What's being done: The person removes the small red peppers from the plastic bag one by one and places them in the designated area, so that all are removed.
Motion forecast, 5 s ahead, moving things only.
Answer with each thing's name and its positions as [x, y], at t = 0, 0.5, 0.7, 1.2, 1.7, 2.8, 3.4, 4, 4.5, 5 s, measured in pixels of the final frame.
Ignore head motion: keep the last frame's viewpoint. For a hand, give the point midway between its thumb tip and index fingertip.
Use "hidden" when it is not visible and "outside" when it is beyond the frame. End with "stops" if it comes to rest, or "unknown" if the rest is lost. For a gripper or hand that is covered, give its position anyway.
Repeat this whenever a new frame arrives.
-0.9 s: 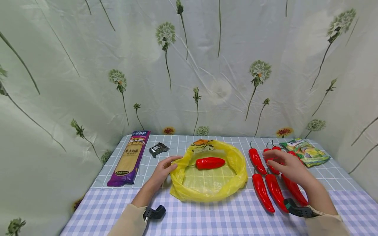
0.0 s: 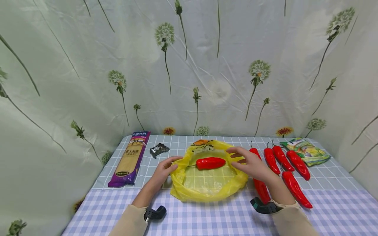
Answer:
small red pepper: [210, 163] [210, 163] [210, 163] [207, 164] [208, 169] [207, 175] [211, 164] [215, 157] [232, 157] [245, 157]
right hand: [228, 159] [213, 162] [208, 162] [204, 163] [203, 169] [203, 178] [203, 164] [208, 154] [225, 153] [239, 154]

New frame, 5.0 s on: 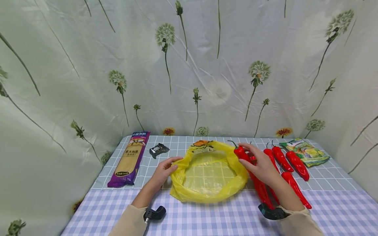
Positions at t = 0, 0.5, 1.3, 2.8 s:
small red pepper: [245, 157] [259, 155] [289, 163] [306, 184]
right hand: [239, 154] [253, 151] [284, 155] [298, 171]

